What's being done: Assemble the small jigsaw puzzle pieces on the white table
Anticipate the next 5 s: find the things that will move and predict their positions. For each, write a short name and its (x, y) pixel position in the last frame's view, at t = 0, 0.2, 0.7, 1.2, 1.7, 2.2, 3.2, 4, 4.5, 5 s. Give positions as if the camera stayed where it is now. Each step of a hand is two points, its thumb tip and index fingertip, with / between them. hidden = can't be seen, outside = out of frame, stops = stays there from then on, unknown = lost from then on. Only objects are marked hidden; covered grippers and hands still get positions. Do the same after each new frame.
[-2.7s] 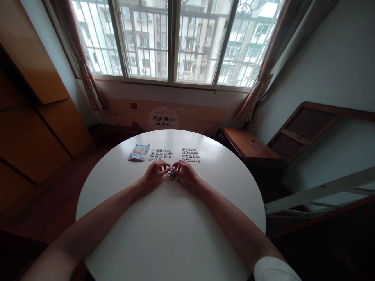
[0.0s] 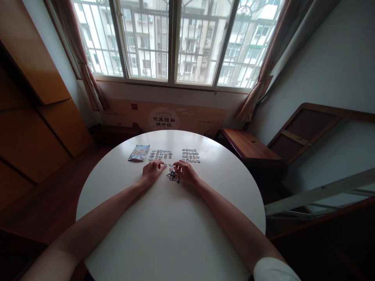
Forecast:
small grey jigsaw piece: (174, 166) (174, 166) (174, 166) (174, 166) (173, 165) (171, 165) (183, 165) stops
left hand: (165, 166)/(164, 165) (164, 166)/(163, 165) (165, 168)/(166, 167) (166, 170)/(166, 170) (166, 168)/(167, 165) (168, 169)/(173, 164) (170, 170)/(171, 169) stops
right hand: (175, 168)/(172, 167) (175, 169)/(173, 168) (175, 169)/(173, 169) (175, 169)/(173, 170) (173, 170)/(171, 167) (170, 173)/(168, 167) (184, 171)/(182, 169) (184, 171)/(183, 166) stops

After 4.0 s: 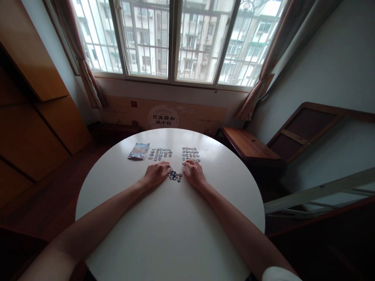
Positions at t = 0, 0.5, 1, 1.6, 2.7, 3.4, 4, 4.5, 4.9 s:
right hand: (184, 169)/(183, 164) (182, 170)/(182, 165) (182, 169)/(182, 163) (174, 178)/(176, 173) (174, 179)/(176, 177) (180, 169)/(180, 167) stops

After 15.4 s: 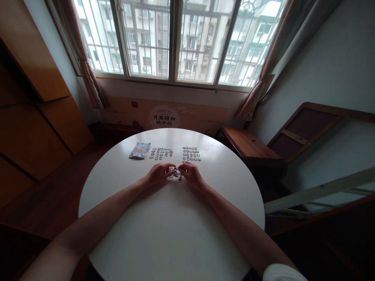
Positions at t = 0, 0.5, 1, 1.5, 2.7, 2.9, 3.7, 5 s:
small dark jigsaw piece: (177, 168) (169, 158) (166, 161) (167, 162) (167, 158) stops
left hand: (174, 172)/(175, 167) (163, 163)/(162, 163) (162, 163)/(162, 163) (163, 163)/(162, 163) (163, 163)/(163, 163) (163, 163)/(162, 163) (163, 163)/(162, 163) (172, 175)/(173, 170)
right hand: (179, 169)/(178, 170) (170, 159)/(170, 162) (166, 162)/(166, 160) (167, 160)/(168, 161) (167, 158)/(167, 157) (167, 159)/(167, 158) (167, 158)/(166, 158) (178, 172)/(177, 171)

